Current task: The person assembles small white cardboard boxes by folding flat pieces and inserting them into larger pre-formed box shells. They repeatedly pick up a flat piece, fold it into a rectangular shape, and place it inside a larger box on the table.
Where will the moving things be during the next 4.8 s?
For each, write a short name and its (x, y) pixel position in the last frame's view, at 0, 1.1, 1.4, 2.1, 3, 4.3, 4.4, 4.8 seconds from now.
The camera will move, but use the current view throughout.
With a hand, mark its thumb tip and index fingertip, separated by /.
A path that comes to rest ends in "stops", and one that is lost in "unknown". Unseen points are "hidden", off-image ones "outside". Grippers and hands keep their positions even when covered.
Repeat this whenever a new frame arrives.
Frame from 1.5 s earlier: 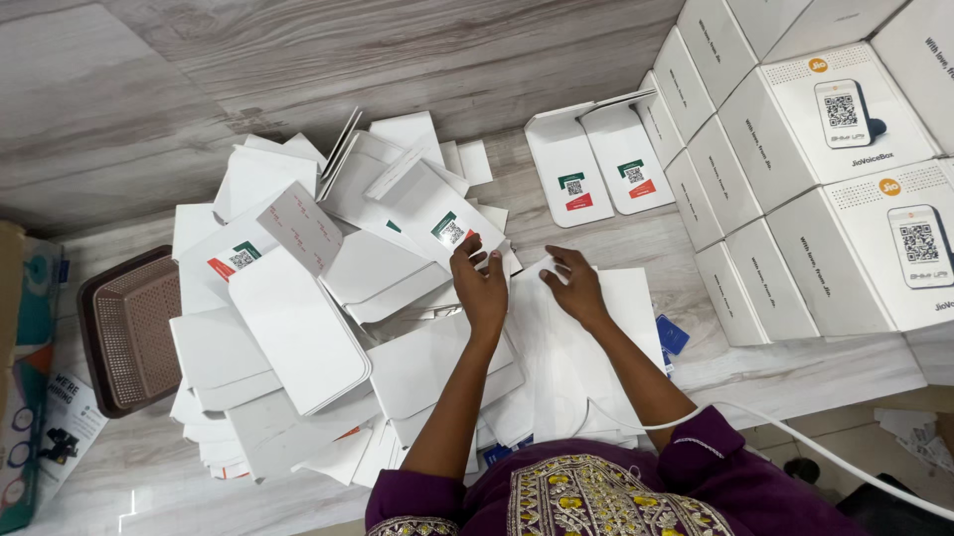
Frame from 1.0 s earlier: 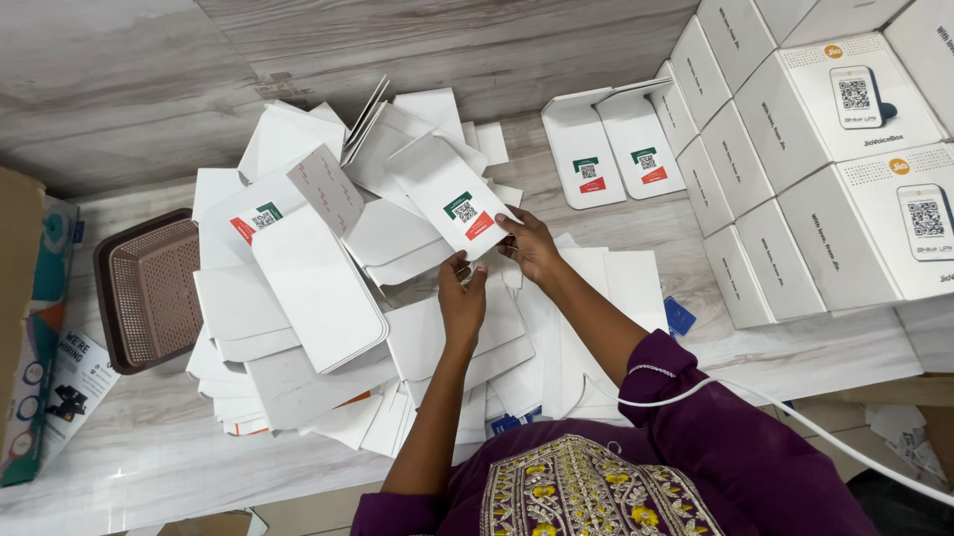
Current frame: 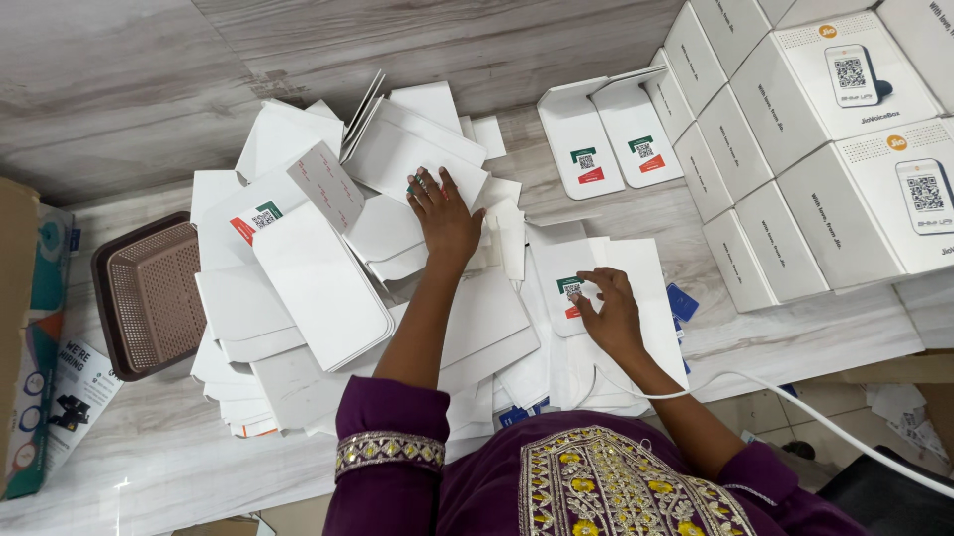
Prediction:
white folded QR card: (414, 159) (590, 262) (585, 301) (559, 272) hidden hidden hidden hidden
white folded QR card: hidden (419, 160) (419, 160) (414, 158) (534, 225) (557, 272) stops
white folded QR card: hidden hidden hidden hidden (411, 149) (418, 138) (419, 138) (438, 132)
left hand: (480, 212)/(438, 173) (605, 335)/(621, 302) (591, 382)/(610, 353) (483, 230)/(457, 190) (534, 304)/(548, 277) (456, 200)/(440, 165) (451, 200)/(440, 165) (446, 200)/(447, 164)
right hand: (574, 297)/(580, 275) (628, 261)/(607, 259) (605, 316)/(595, 296) (577, 317)/(577, 289) (602, 283)/(587, 280) (584, 308)/(583, 293) stops

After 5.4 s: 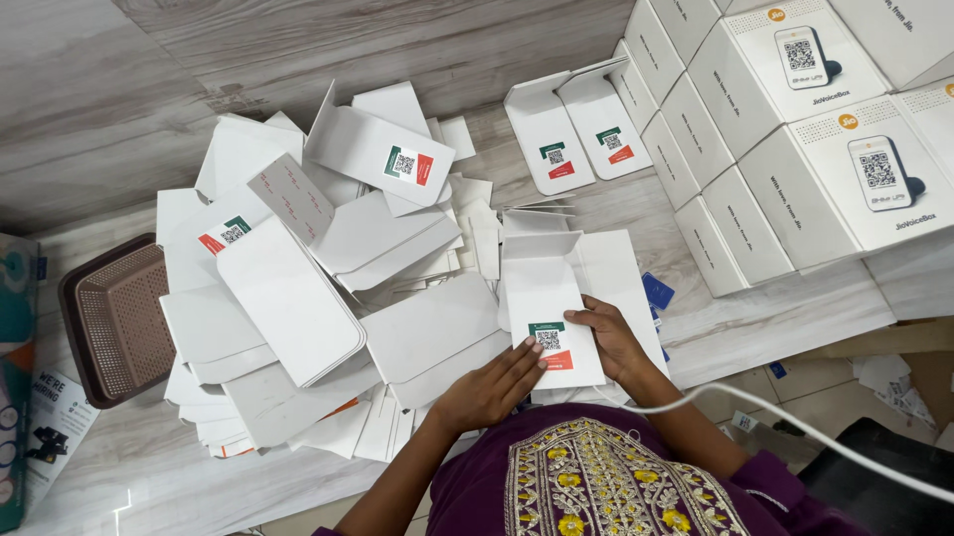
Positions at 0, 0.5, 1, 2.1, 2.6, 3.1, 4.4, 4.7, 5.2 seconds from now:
white folded QR card: (549, 313) (534, 278) (544, 280) (538, 262) (545, 249) (548, 253) (598, 127) stops
left hand: (523, 384)/(539, 359) (503, 309)/(490, 268) (539, 292)/(529, 283) (538, 279)/(503, 260) (523, 261)/(468, 233) (508, 275)/(500, 252) (588, 204)/(569, 152) (594, 192)/(570, 140) (534, 185)/(526, 165)
right hand: (567, 311)/(558, 300) (557, 302)/(577, 273) (551, 293)/(579, 261) (547, 274)/(566, 257) (556, 254)/(559, 244) (573, 296)/(582, 267) (608, 199)/(646, 168) (610, 182)/(641, 160) (571, 183)/(626, 166)

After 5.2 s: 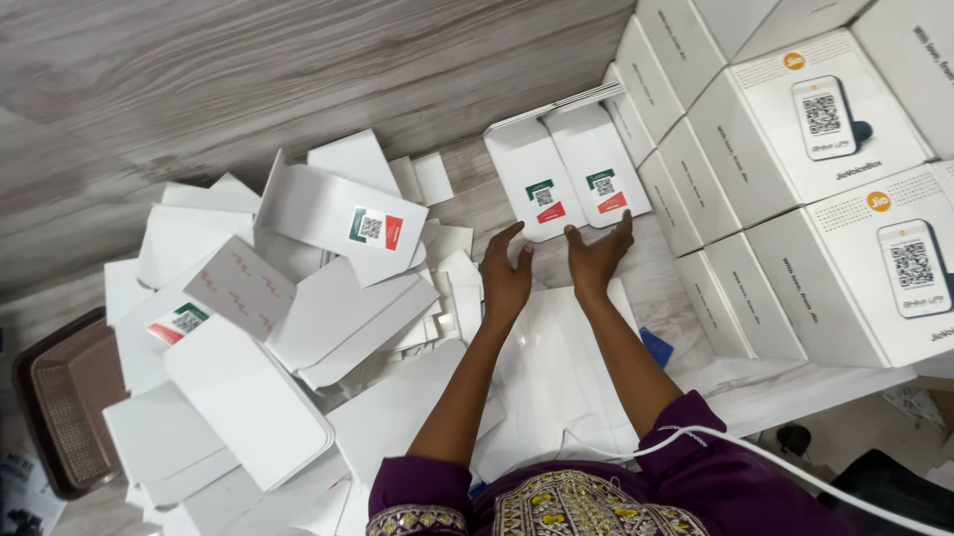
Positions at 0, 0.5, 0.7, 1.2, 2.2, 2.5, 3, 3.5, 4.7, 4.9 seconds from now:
white folded QR card: (343, 213) (338, 235) (354, 239) (466, 205) hidden hidden hidden hidden hidden hidden
white folded QR card: hidden (333, 201) (333, 201) (396, 211) (491, 346) (537, 343) (558, 325) (535, 196) (535, 179) (535, 179)
left hand: (528, 246)/(519, 222) (383, 283)/(345, 271) (384, 282)/(353, 268) (417, 245)/(399, 242) (543, 396)/(536, 357) (511, 371)/(484, 341) (557, 367)/(530, 336) (545, 274)/(519, 234) (398, 353)/(385, 334) (389, 366)/(365, 351)
right hand: (569, 230)/(629, 213) (406, 248)/(424, 211) (409, 255)/(415, 243) (496, 242)/(502, 225) (546, 349)/(533, 328) (579, 367)/(578, 340) (591, 353)/(598, 326) (564, 277)/(568, 236) (433, 345)/(422, 314) (393, 354)/(358, 301)

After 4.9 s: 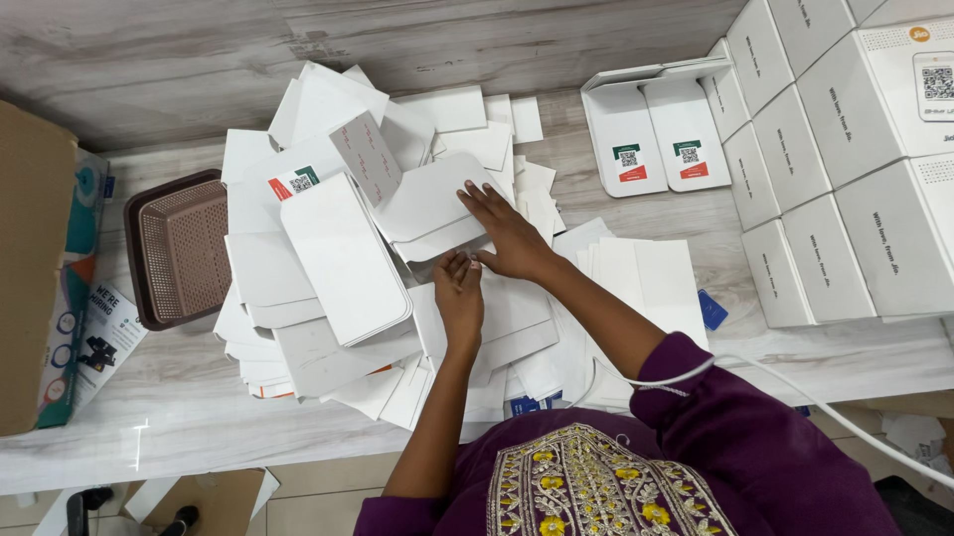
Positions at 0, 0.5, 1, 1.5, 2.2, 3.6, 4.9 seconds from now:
white folded QR card: (435, 201) (452, 204) (477, 200) (605, 244) (626, 300) (635, 279) (701, 140)
white folded QR card: (440, 241) (438, 239) (485, 244) (511, 262) (581, 299) hidden hidden
left hand: (476, 263)/(453, 249) (476, 267)/(455, 242) (522, 272)/(507, 245) (494, 267)/(497, 262) (585, 288)/(574, 297) (607, 285)/(599, 268) (685, 222)/(661, 159)
right hand: (481, 254)/(464, 195) (484, 225)/(464, 195) (535, 210)/(523, 189) (626, 231)/(630, 223) (647, 294)/(651, 285) (648, 298)/(655, 284) (708, 220)/(722, 177)

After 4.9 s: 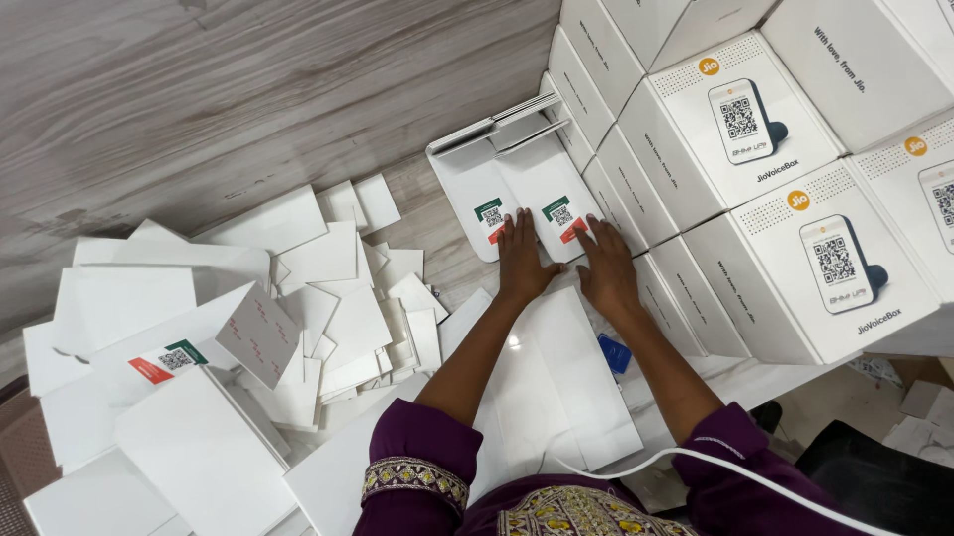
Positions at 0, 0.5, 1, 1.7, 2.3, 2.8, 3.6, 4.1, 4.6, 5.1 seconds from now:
white folded QR card: (550, 194) (541, 171) (549, 168) stops
white folded QR card: (346, 462) (346, 462) (346, 462) (356, 501) (374, 498) (390, 425) (490, 408) stops
white folded QR card: hidden hidden hidden hidden hidden (368, 508) (419, 479) (399, 455) (384, 484) (477, 485)
left hand: (565, 268)/(524, 212) (551, 244)/(516, 188) (519, 311)/(515, 289) (324, 451)/(321, 430) (309, 460)/(318, 440) (309, 467)/(298, 445) (385, 447)/(374, 422) (347, 471)/(340, 458) (368, 457)/(373, 455) (365, 457)/(352, 434)
right hand: (581, 268)/(579, 227) (575, 234)/(564, 202) (519, 305)/(509, 276) (384, 492)/(349, 416) (388, 459)/(384, 409) (415, 373)/(419, 367) (417, 443)/(423, 408) (431, 407)/(433, 390) (423, 419)/(428, 401) (536, 424)/(538, 419)

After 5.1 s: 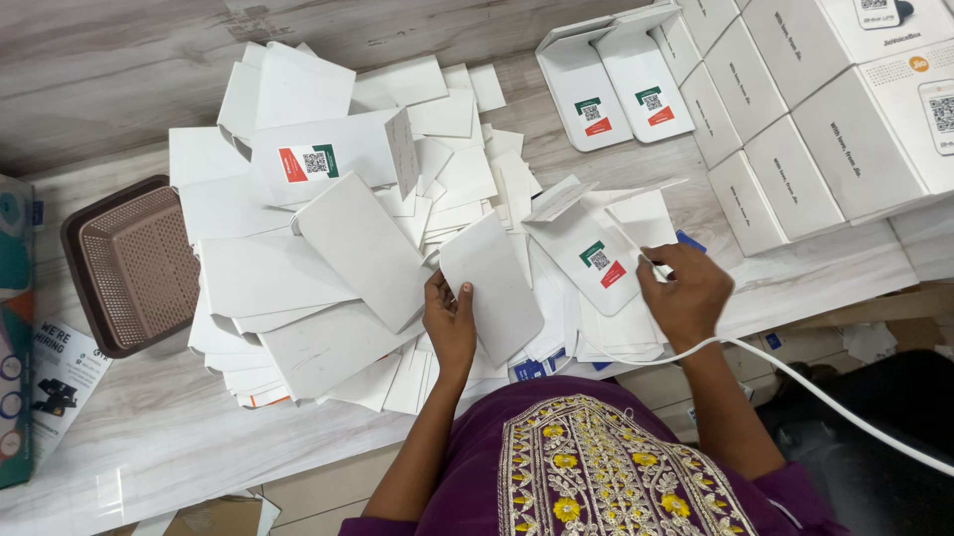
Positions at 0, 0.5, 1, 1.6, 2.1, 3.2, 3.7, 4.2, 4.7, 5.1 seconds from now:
white folded QR card: (634, 231) (617, 268) (617, 268) hidden hidden hidden hidden hidden hidden hidden
white folded QR card: (490, 287) (491, 285) (514, 260) (598, 263) (608, 254) (608, 254) hidden hidden hidden hidden
white folded QR card: hidden hidden hidden (503, 285) (544, 290) (663, 218) (609, 272) (594, 210) (601, 200) (597, 112)
left hand: (466, 284)/(451, 269) (469, 293)/(471, 289) (468, 278)/(472, 299) (474, 277)/(478, 301) (515, 290)/(522, 283) (633, 333)/(644, 311) (575, 285)/(552, 268) (587, 248)/(561, 221) (574, 244)/(572, 233) (594, 174)/(565, 138)
right hand: (641, 257)/(644, 252) (535, 278)/(534, 264) (550, 260)/(557, 246) (589, 292)/(580, 262) (582, 273)/(566, 264) (674, 272)/(662, 225) (600, 271)/(625, 228) (627, 232)/(632, 209) (611, 244)/(614, 225) (617, 164)/(643, 122)

